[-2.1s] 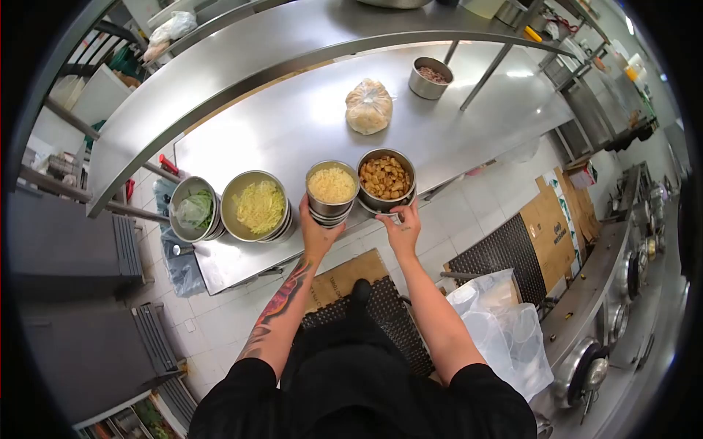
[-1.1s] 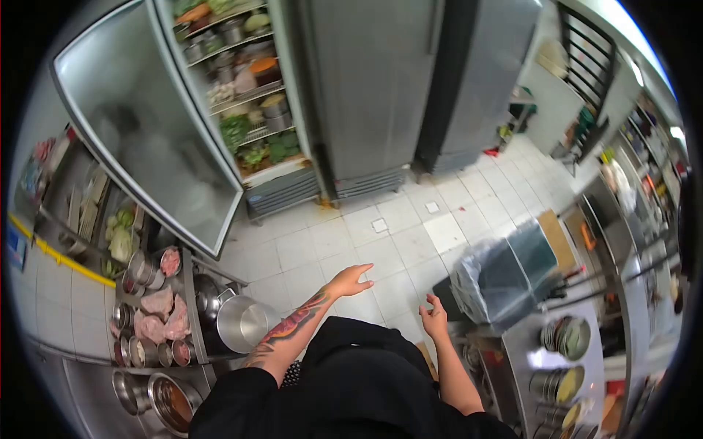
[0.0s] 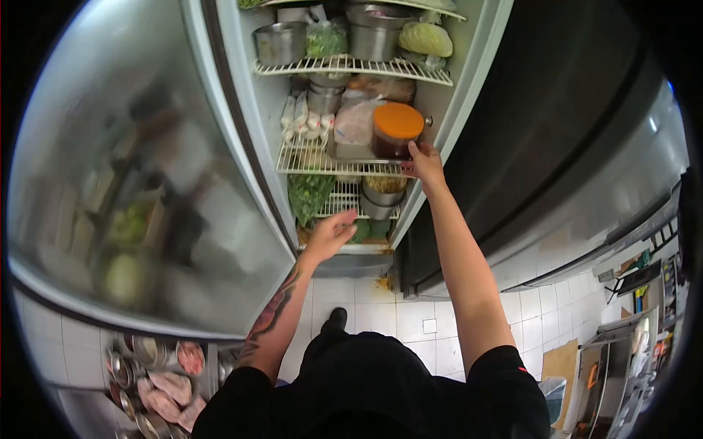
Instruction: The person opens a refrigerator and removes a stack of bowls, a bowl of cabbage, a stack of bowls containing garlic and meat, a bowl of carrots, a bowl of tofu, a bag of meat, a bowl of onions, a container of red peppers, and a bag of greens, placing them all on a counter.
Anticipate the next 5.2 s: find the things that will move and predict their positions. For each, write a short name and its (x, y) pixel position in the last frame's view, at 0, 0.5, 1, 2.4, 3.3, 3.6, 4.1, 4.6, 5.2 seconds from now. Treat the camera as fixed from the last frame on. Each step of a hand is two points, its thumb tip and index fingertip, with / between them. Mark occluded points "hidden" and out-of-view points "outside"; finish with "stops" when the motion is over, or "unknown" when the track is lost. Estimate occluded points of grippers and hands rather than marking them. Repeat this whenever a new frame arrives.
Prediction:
container with orange lid: (397, 130) (395, 100) (402, 75) (438, 170) (451, 218) (453, 227) (455, 240) (451, 268) (454, 366)
white bowl covered in plastic: hidden hidden hidden hidden (405, 58) (401, 70) (384, 117) (373, 179) (399, 262)
steel bowl of carrot pieces: hidden hidden hidden hidden hidden (403, 51) (391, 92) (380, 162) (409, 253)
left hand: (354, 227)/(354, 209) (382, 109)/(381, 103) (384, 89)/(376, 84) (406, 40)/(410, 36) (387, 39)/(390, 45) (379, 69)/(383, 73) (360, 127)/(365, 129) (345, 192)/(349, 190) (368, 267)/(373, 269)
right hand: (409, 139)/(416, 140) (410, 117)/(418, 122) (418, 103)/(425, 110) (440, 190)/(421, 177) (448, 219)/(427, 208) (450, 223)/(427, 212) (448, 232)/(426, 222) (447, 262)/(430, 251) (447, 358)/(441, 345)

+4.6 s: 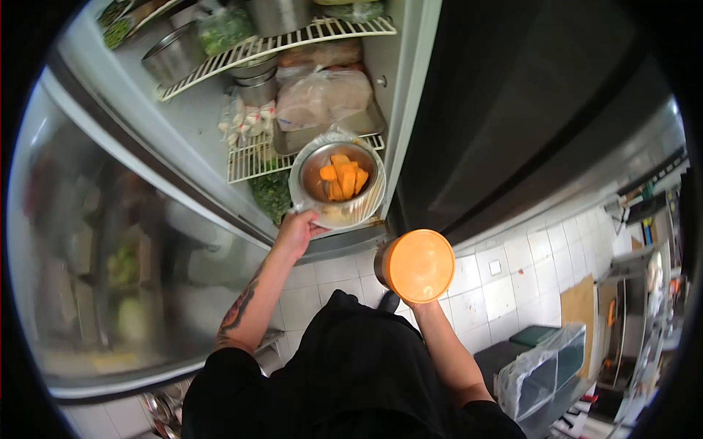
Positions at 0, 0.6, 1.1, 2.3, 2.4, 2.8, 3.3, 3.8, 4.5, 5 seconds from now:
container with orange lid: (416, 266) (445, 343) outside outside outside outside outside outside outside outside
white bowl covered in plastic: (338, 191) (384, 257) (476, 390) outside outside outside outside stops
steel bowl of carrot pieces: (339, 176) (390, 249) (481, 387) outside outside outside outside stops
left hand: (316, 211)/(322, 205) (357, 268)/(363, 267) (455, 389)/(459, 386) outside outside outside outside outside (530, 438)/outside (531, 431)/(527, 431)
right hand: (428, 250)/(410, 242) (450, 336)/(443, 325) outside outside outside outside outside outside outside outside

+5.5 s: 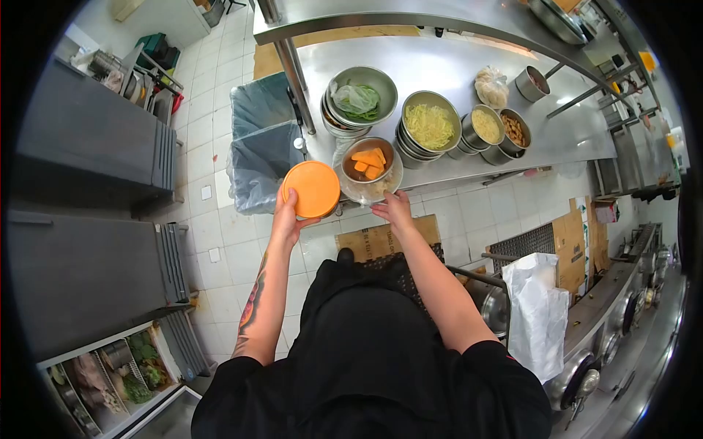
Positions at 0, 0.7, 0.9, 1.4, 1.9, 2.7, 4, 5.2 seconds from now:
container with orange lid: (311, 190) (337, 158) (345, 155) (352, 160) stops
white bowl covered in plastic: (369, 177) (395, 200) (404, 205) (429, 212) (466, 212) (488, 202) (486, 201) (454, 201)
steel bowl of carrot pieces: (368, 161) (399, 188) (407, 194) (431, 203) (399, 191) (423, 194) (413, 210) (376, 215)
left hand: (292, 183)/(294, 176) (325, 163)/(318, 153) (327, 163)/(321, 157) (415, 208)/(408, 213) (394, 207)/(394, 200) (412, 199)/(409, 200) (415, 231)/(409, 226) (375, 237)/(371, 235)
right hand: (386, 190)/(391, 188) (413, 218)/(417, 212) (423, 225)/(428, 219) (446, 234)/(450, 227) (479, 240)/(483, 232) (498, 230)/(502, 223) (504, 220)/(505, 212) (478, 219)/(478, 210)

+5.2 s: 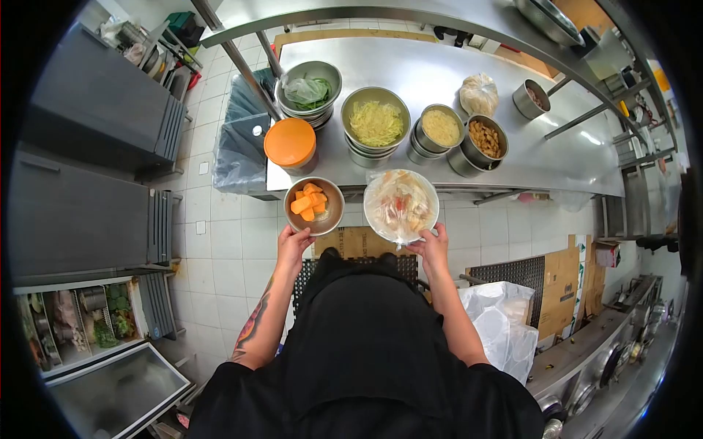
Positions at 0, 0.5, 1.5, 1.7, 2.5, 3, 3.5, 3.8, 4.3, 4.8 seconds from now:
white bowl covered in plastic: (401, 205) (424, 213) (541, 199) (538, 196) (541, 194) (538, 196) hidden hidden hidden hidden
steel bowl of carrot pieces: (313, 205) (309, 204) (365, 198) (367, 192) (380, 181) (382, 180) (355, 203) (356, 198) (335, 193) (269, 210)
left hand: (307, 226)/(304, 224) (303, 226)/(301, 219) (370, 210)/(356, 207) (373, 202)/(362, 203) (379, 192)/(378, 194) (384, 193)/(379, 185) (350, 216)/(350, 204) (342, 212)/(343, 204) (313, 211)/(304, 204) (263, 227)/(253, 219)
right hand: (422, 228)/(427, 219) (440, 240)/(444, 234) (537, 205)/(537, 211) (533, 199)/(532, 204) (533, 187)/(532, 190) (527, 197)/(531, 202) (451, 229)/(452, 226) (420, 220)/(417, 218) (360, 200)/(367, 199) (297, 211)/(304, 208)

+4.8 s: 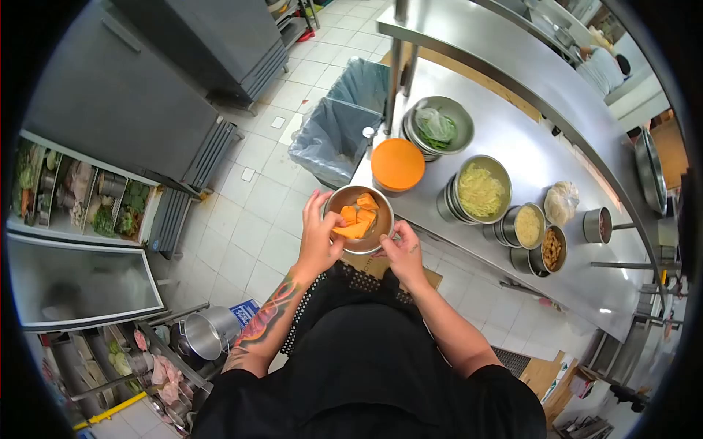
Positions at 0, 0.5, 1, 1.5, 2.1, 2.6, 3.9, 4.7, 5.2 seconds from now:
steel bowl of carrot pieces: (358, 218) (234, 210) (284, 108) (229, 88) (109, 211) (79, 212) hidden hidden hidden
stack of steel bowls topped with tofu: hidden hidden hidden hidden (59, 203) (59, 203) (57, 200) (57, 213) (63, 222)
left hand: (343, 230)/(340, 219) (241, 218)/(234, 202) (283, 108)/(303, 101) (234, 93)/(244, 84) (101, 219)/(102, 219) (75, 227)/(80, 218) (67, 200)/(59, 209) (67, 207)/(63, 215) (73, 217)/(70, 222)
right hand: (383, 233)/(390, 234) (252, 220)/(257, 220) (281, 117)/(283, 113) (223, 98)/(223, 88) (116, 200)/(117, 198) (84, 208)/(82, 204) (61, 193)/(65, 187) (66, 192)/(65, 190) (75, 187)/(74, 178)

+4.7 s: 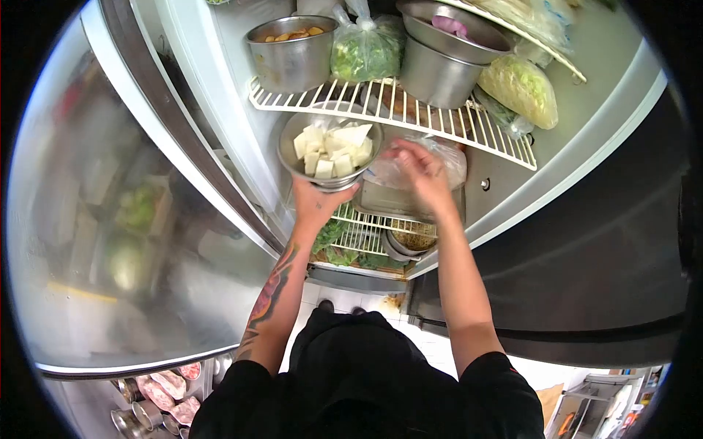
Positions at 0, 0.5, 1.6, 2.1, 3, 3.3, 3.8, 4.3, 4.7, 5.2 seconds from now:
stack of steel bowls topped with tofu: (330, 148) (310, 205) (396, 365) (545, 411) (621, 378) (624, 376) (626, 397) (623, 414) (621, 419) hidden
plastic bag of raw meat: (417, 165) (411, 164) (443, 421) outside outside outside outside outside hidden outside
left hand: (356, 183)/(326, 150) (338, 241)/(319, 212) (376, 386)/(384, 355) (516, 424)/(533, 403) (607, 386)/(615, 373) (612, 384)/(618, 375) (617, 402)/(622, 395) (614, 420)/(619, 413) (612, 426)/(616, 420) unknown
right hand: (397, 157)/(398, 139) (401, 161)/(418, 142) (446, 423)/(454, 426) outside outside outside outside outside unknown

